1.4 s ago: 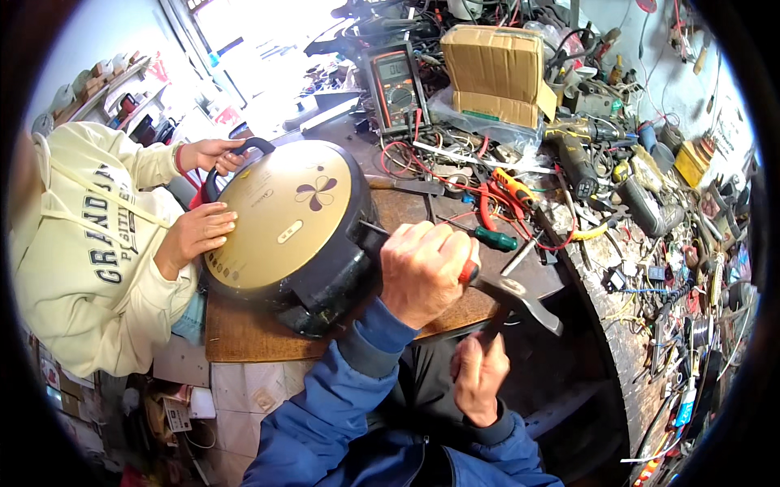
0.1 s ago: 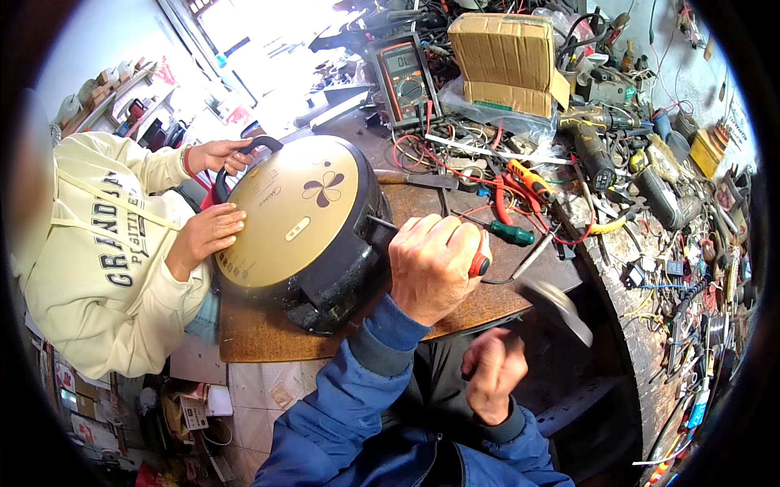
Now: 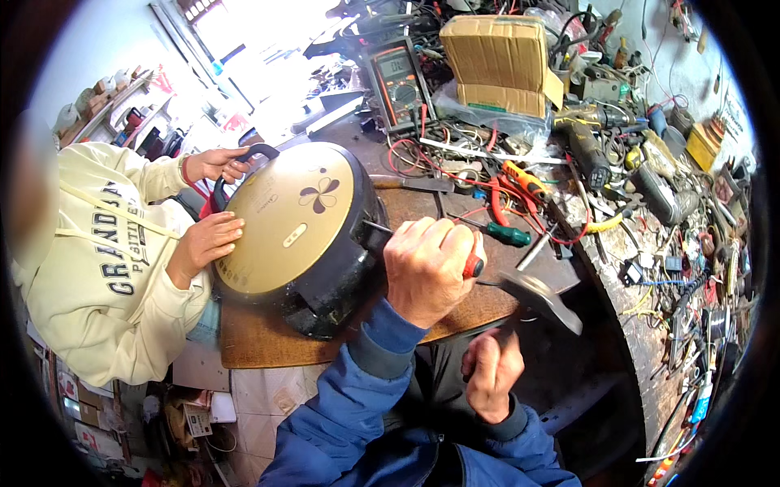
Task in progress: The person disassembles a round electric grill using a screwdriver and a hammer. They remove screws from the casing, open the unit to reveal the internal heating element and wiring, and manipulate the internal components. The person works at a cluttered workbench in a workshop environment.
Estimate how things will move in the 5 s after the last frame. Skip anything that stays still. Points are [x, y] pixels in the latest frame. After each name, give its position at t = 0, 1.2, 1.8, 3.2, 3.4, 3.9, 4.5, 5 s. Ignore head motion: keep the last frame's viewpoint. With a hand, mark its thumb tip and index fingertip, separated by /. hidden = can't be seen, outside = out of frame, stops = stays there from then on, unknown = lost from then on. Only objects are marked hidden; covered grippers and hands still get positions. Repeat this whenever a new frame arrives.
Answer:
round gold-lidded electric grill: [296, 231] [296, 231] [296, 231] [298, 267] [294, 266] [284, 258] [292, 244] [290, 244]
red-handled screwdriver: [429, 247] [429, 238] [424, 236] [421, 269] [418, 271] [413, 290] [401, 289] [388, 294]
dark-handled hammer: [514, 321] [624, 169] stops
left hand: [475, 236]/[460, 250] [480, 233]/[460, 240] [322, 199]/[329, 164] [300, 166]/[286, 177] [302, 165]/[288, 175] [306, 157]/[287, 172] [340, 166]/[324, 167] [358, 196]/[341, 192]
right hand: [490, 339]/[479, 346] [560, 216]/[575, 191] [439, 253]/[448, 235] [431, 294]/[440, 259] [431, 300]/[437, 264] [423, 316]/[432, 287] [403, 290]/[401, 310] [388, 296]/[405, 323]

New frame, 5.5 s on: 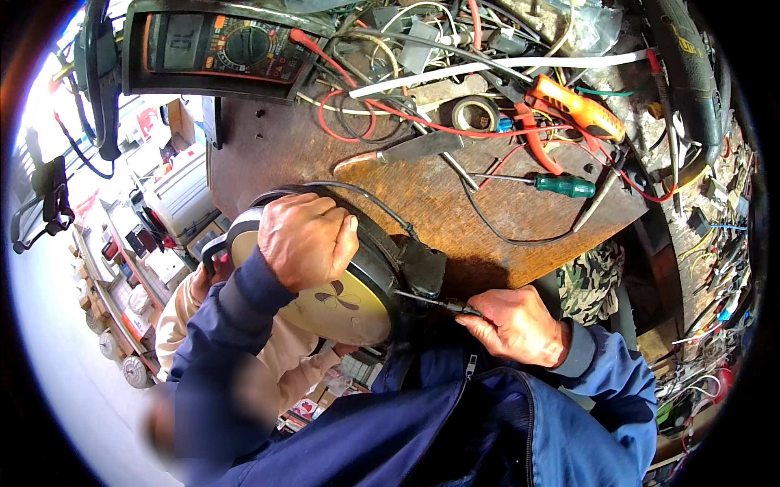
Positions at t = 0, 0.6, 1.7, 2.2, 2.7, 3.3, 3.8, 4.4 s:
round gold-lidded electric grill: [341, 290] [339, 290] [328, 286] [325, 282] [325, 280] [327, 280] [335, 281] [288, 222]
red-handled screwdriver: [457, 308] [452, 311] [440, 308] [441, 310] [448, 312] [456, 307] [462, 289] [479, 284]
left hand: [350, 223]/[333, 232] [344, 222]/[331, 232] [345, 221]/[330, 230] [345, 219]/[329, 227] [346, 212]/[325, 224] [352, 209]/[328, 219] [363, 204]/[342, 215] [372, 193]/[356, 196]
right hand: [459, 325]/[480, 318] [454, 325]/[471, 309] [448, 320]/[456, 305] [442, 321]/[456, 316] [443, 313]/[454, 324] [457, 302]/[450, 301] [463, 300]/[467, 292] [499, 276]/[482, 280]

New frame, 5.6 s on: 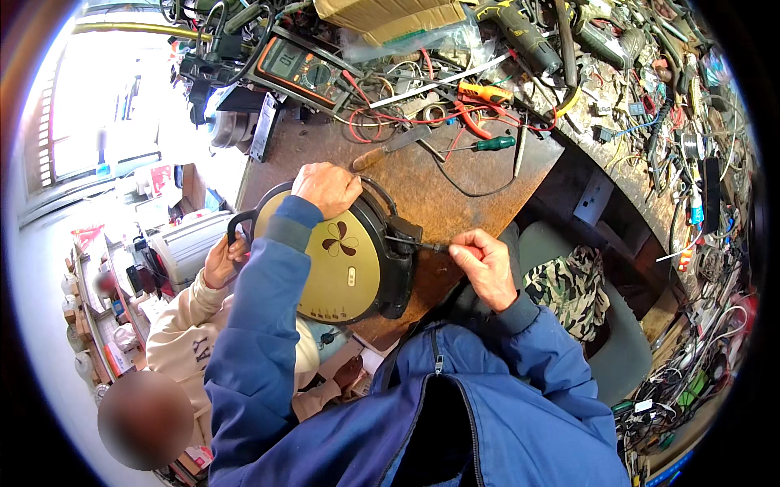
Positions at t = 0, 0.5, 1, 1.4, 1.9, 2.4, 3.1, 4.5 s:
red-handled screwdriver: [439, 248] [440, 249] [439, 250] [446, 247] [403, 247] [395, 242] [402, 213] [446, 210]
right hand: [452, 247]/[454, 244] [447, 255]/[454, 238] [451, 258]/[453, 252] [454, 258]/[456, 245] [410, 251]/[409, 239] [401, 247]/[399, 236] [398, 238]/[402, 235] [435, 229]/[443, 236]

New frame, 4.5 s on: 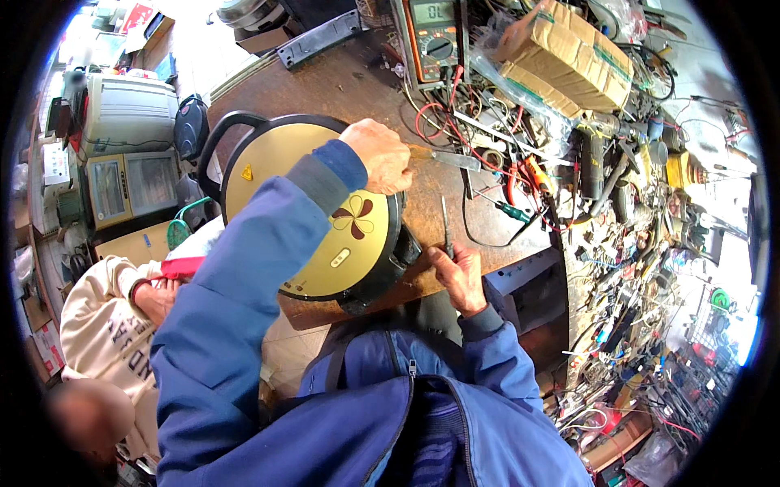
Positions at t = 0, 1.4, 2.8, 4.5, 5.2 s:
round gold-lidded electric grill: [334, 225] [313, 209] [313, 218] [358, 275] [357, 277]
red-handled screwdriver: [447, 239] [418, 166] [428, 146] [401, 196] [399, 208]
left hand: [407, 173]/[380, 166] [233, 152]/[221, 141] [262, 273]/[261, 246] [400, 423]/[397, 414] [395, 423]/[394, 412]
right hand: [429, 249]/[430, 258] [381, 191]/[387, 177] [401, 178]/[396, 160] [411, 183]/[399, 175] [408, 199]/[397, 191]

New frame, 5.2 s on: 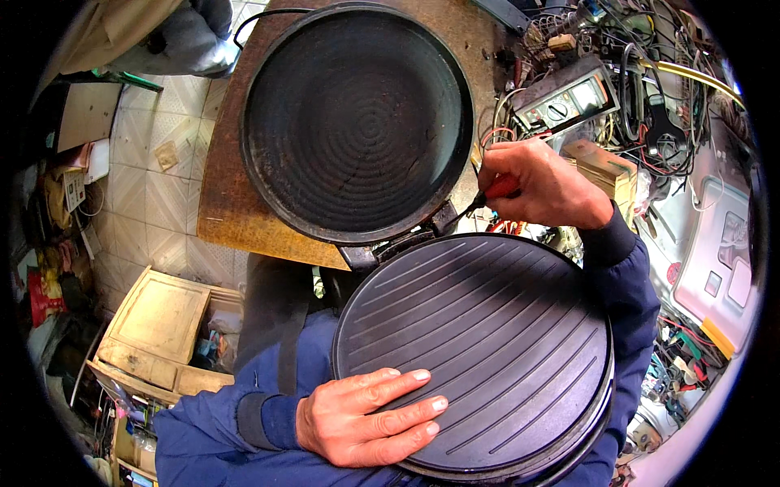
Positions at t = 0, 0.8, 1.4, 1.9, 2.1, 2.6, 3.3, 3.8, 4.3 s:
round gold-lidded electric grill: [408, 240] [408, 239] [414, 242] [424, 169] [409, 143] [351, 126] [346, 151] [360, 152] [366, 153]
red-handled screwdriver: [480, 201] [461, 206] [609, 286] [602, 237] [501, 235] [458, 223] [519, 184] [421, 250] [410, 249]
left hand: [412, 431]/[428, 420] [411, 432]/[427, 420] [406, 429]/[425, 418] [351, 322]/[328, 247] [284, 204]/[279, 143] [241, 142]/[254, 118] [294, 251]/[305, 215] [298, 254]/[307, 216] [303, 263]/[318, 224]
right hand: [499, 202]/[495, 188] [477, 210]/[470, 195] [635, 290]/[626, 252] [610, 240]/[596, 236] [506, 246]/[497, 245] [466, 228]/[459, 222] [508, 177]/[499, 175] [394, 244]/[393, 260] [383, 244]/[382, 265]

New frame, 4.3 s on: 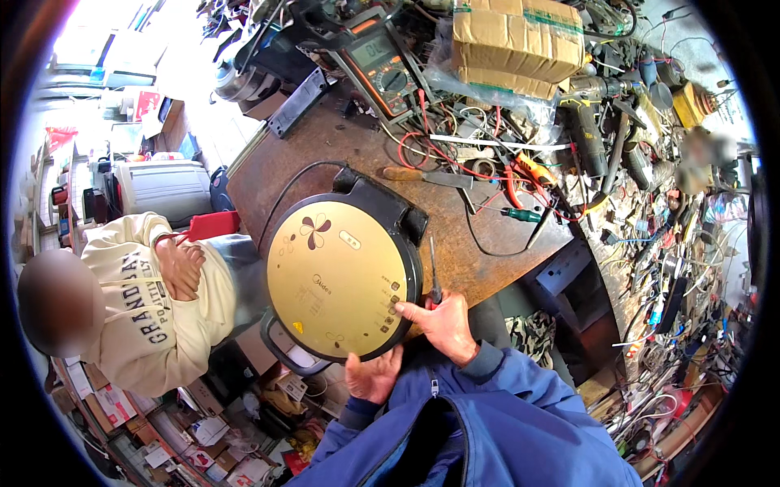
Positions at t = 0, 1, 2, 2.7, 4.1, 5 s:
round gold-lidded electric grill: [341, 274] [326, 286] [331, 287] [332, 288] [337, 280] [337, 280]
red-handled screwdriver: [436, 287] [457, 273] [443, 241] [445, 243] [470, 212] [466, 204]
dark-handled hammer: [618, 142] [618, 142] [618, 142] [618, 142] [618, 142] [549, 204]
left hand: [350, 352]/[371, 320] [338, 351]/[368, 331] [357, 355]/[366, 333] [356, 350]/[378, 341] [481, 220]/[467, 210] [484, 217]/[469, 215]
right hand: [399, 307]/[426, 314] [467, 280]/[473, 277] [448, 234]/[454, 223] [445, 223]/[455, 215] [614, 150]/[624, 158] [561, 233]/[556, 249]

